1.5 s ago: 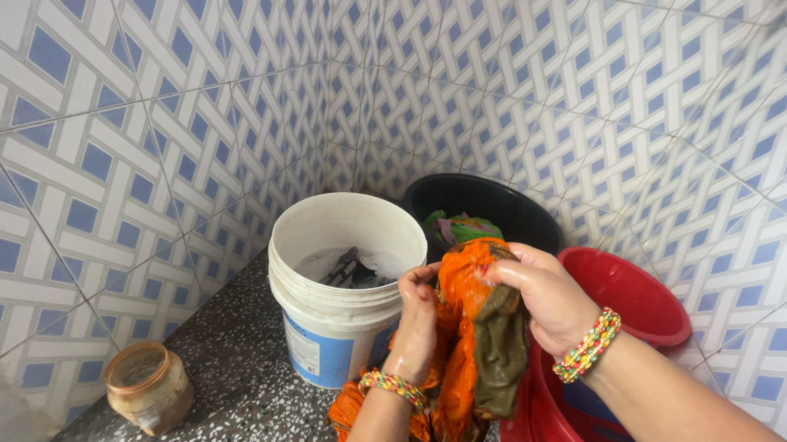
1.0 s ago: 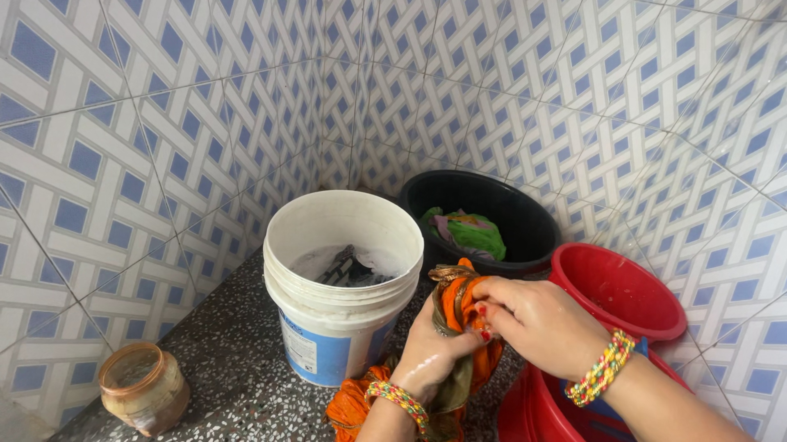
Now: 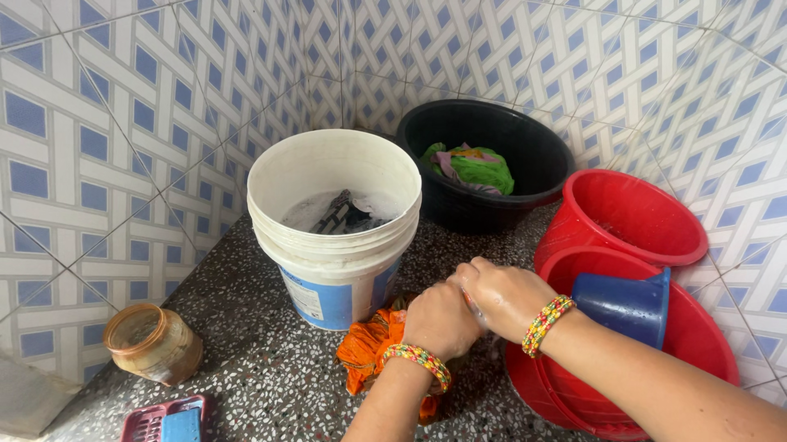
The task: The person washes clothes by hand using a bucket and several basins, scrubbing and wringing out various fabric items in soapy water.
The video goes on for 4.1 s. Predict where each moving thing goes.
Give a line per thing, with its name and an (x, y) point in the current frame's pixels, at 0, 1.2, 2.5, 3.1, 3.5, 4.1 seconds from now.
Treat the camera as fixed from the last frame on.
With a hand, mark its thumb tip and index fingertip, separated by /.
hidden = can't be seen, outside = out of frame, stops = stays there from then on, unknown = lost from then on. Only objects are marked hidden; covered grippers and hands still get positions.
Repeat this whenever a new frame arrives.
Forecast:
orange and olive cloth: (384, 344) (429, 265) (475, 239) (377, 268) (385, 262) (419, 225)
left hand: (482, 311)/(459, 296) (451, 235)/(449, 226) (512, 320)/(490, 276) (450, 276)/(441, 270) (475, 249)/(464, 241) (460, 235)/(469, 236)
right hand: (474, 297)/(464, 275) (430, 306)/(435, 265) (461, 264)/(458, 260) (447, 299)/(452, 232) (426, 313)/(430, 261) (452, 296)/(438, 280)

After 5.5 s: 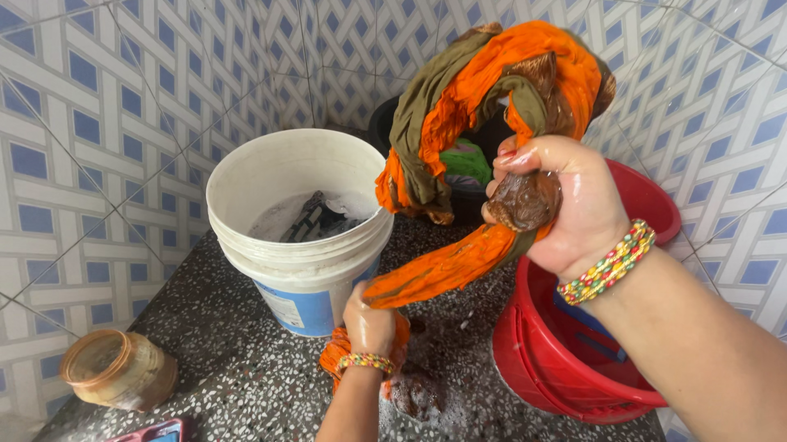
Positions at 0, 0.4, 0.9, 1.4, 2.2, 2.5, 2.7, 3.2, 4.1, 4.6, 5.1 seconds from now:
orange and olive cloth: hidden hidden (400, 270) (419, 190) (426, 176) (376, 239) (349, 218) (429, 233) hidden (588, 221) (593, 268)
left hand: (387, 292)/(384, 286) (403, 263)/(395, 252) (441, 298)/(440, 283) (451, 313)/(435, 300) (359, 297)/(358, 296) (410, 247)/(377, 227) (440, 227)/(412, 202) (399, 258)/(375, 265) (385, 235)/(428, 206) (531, 307)/(525, 319) (545, 322)/(515, 286)
right hand: (520, 159)/(512, 157) (423, 247)/(410, 228) (430, 303)/(440, 275) (456, 242)/(430, 206) (485, 180)/(499, 128) (432, 289)/(458, 212) (413, 288)/(441, 241) (473, 220)/(480, 196) (463, 239)/(448, 241) (561, 216)/(553, 187) (566, 352)/(544, 299)

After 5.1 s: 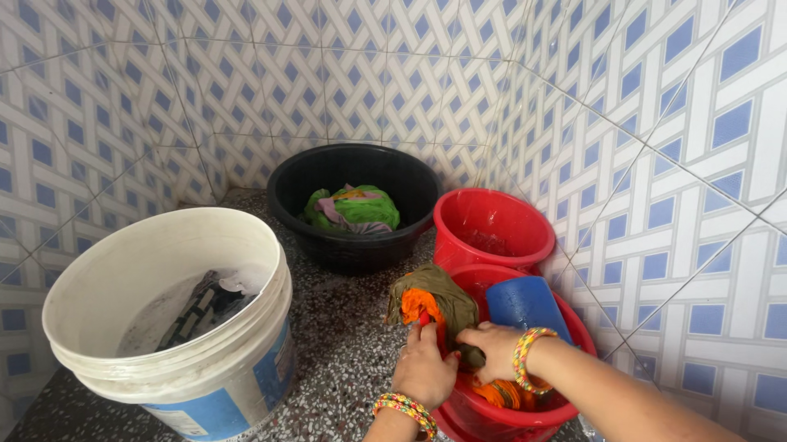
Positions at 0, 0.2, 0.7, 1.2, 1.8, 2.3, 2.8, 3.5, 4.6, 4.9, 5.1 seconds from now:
orange and olive cloth: (449, 325) (446, 320) (450, 335) (480, 363) (530, 359) (524, 373) stops
blue plastic mug: (526, 311) (526, 311) (526, 311) (526, 311) (526, 311) (496, 308) (497, 286) (521, 320) (502, 298) stops
white bucket with blue label: (172, 325) (172, 325) (172, 325) (172, 325) (172, 325) (172, 325) (172, 325) (172, 325) (183, 326) (191, 350) (199, 380)
left hand: (457, 357)/(429, 324) (458, 369)/(414, 320) (451, 377)/(413, 327) (447, 373)/(414, 325) (443, 369)/(410, 326) (433, 376)/(430, 374) (422, 381)/(425, 369) (417, 379)/(422, 367) (201, 344)/(201, 339) (209, 376)/(213, 369) (223, 421)/(228, 399)
right hand: (482, 382)/(459, 331) (483, 389)/(453, 349) (458, 378)/(443, 365) (453, 342)/(447, 319) (446, 388)/(436, 373) (502, 278)/(503, 283) (520, 275)/(511, 281) (499, 254)/(506, 249) (274, 320)/(271, 303) (270, 351)/(240, 339) (274, 374)/(257, 372)

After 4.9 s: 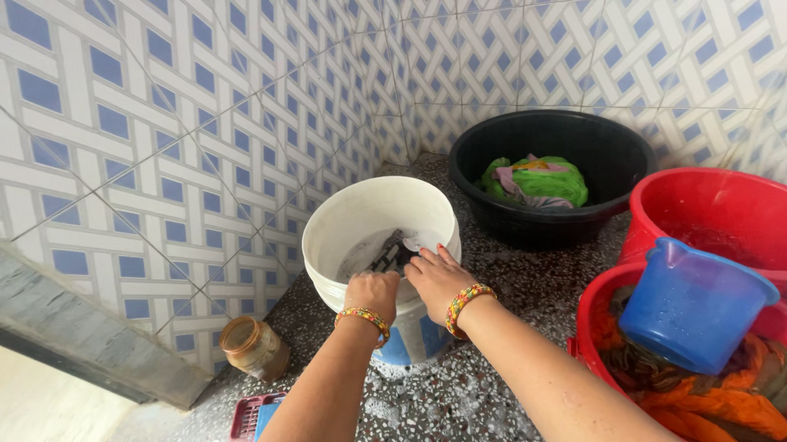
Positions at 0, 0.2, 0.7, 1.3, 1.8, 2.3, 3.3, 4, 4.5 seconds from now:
white bucket with blue label: (384, 268) (387, 288) (418, 370) (406, 382) stops
dark checked patterned cloth: (390, 253) (390, 253) (390, 253) (417, 376) (421, 384) (423, 323) (419, 345) (413, 303) (458, 299)
left hand: (387, 292)/(390, 289) (393, 325)/(397, 312) outside/(424, 441) (387, 334)/(383, 317) (385, 343)/(382, 331) (397, 349)/(380, 303) (383, 263)/(388, 268) (341, 234)/(350, 234) (441, 344)/(432, 329)
right hand: (432, 287)/(412, 272) (433, 305)/(420, 300) (431, 350)/(450, 352) (432, 346)/(436, 343) (419, 373)/(417, 362) (422, 251)/(431, 255) (425, 294)/(437, 270) (470, 241)/(454, 227) (493, 193)/(479, 185)

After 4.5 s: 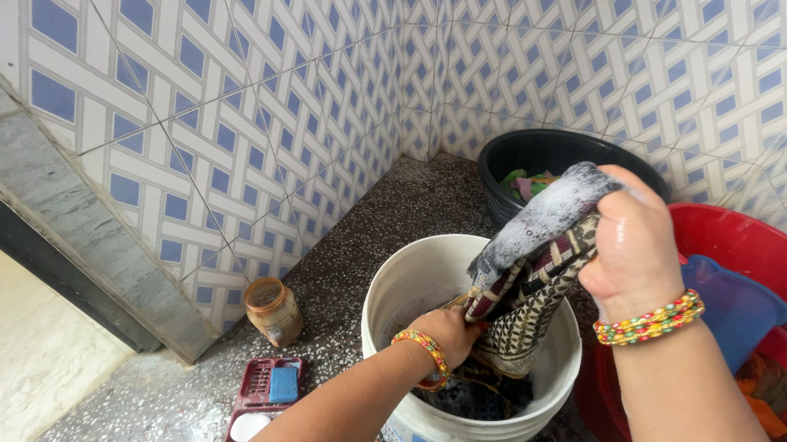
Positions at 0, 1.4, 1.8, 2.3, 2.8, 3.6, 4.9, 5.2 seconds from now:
white bucket with blue label: (471, 346) (486, 345) (490, 331) (494, 321) (488, 335) (495, 324) (491, 335) (494, 323)
dark checked patterned cloth: (523, 282) (453, 371) (447, 393) (449, 398) (448, 361) (472, 398) (464, 370) (481, 392)
left hand: (485, 327)/(470, 314) (405, 274)/(399, 254) (402, 272)/(403, 266) (413, 272)/(407, 268) (417, 256)/(409, 256) (411, 267)/(412, 260) (421, 255)/(413, 254) (423, 261)/(415, 259)
right hand: (591, 183)/(579, 172) (460, 390)/(441, 359) (447, 375)/(446, 368) (432, 360)/(434, 353) (453, 370)/(457, 357) (455, 393)/(436, 360) (523, 411)/(461, 381) (457, 392)/(428, 361)

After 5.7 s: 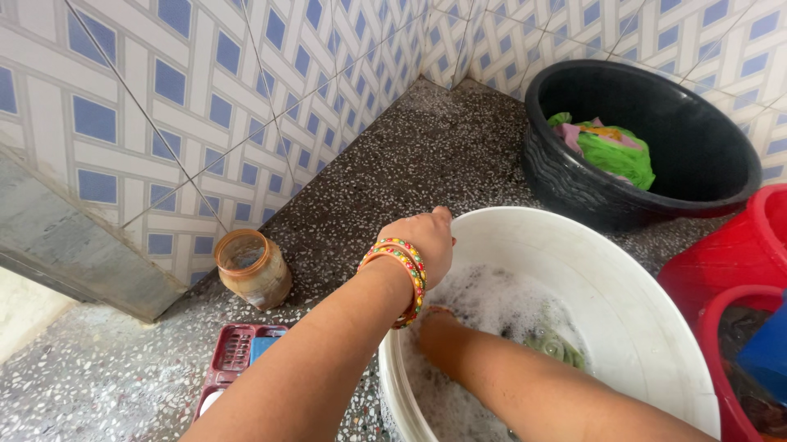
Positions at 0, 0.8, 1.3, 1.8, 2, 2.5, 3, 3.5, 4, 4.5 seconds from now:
white bucket with blue label: (547, 344) (530, 359) (537, 343) (543, 339) (539, 340) (531, 351) (536, 340) (540, 333) (526, 354) (528, 421)
dark checked patterned cloth: (497, 383) (511, 337) (432, 338) (409, 353) (426, 353) (518, 350) (471, 354) (432, 351) (454, 353) (611, 321)
left hand: (446, 238)/(434, 234) (444, 227)/(435, 217) (447, 236)/(438, 226) (451, 231)/(437, 226) (449, 227)/(437, 218) (452, 223)/(437, 212) (452, 226)/(438, 221) (447, 231)/(433, 227) (448, 248)/(464, 220) (622, 422)/(555, 223)
right hand: (429, 374)/(424, 351) (531, 290)/(533, 275) (476, 401)/(447, 346) (464, 356)/(458, 335) (455, 364)/(443, 351) (566, 313)/(561, 294) (468, 391)/(439, 362) (427, 340)/(415, 319) (491, 356)/(479, 322) (676, 252)/(671, 193)

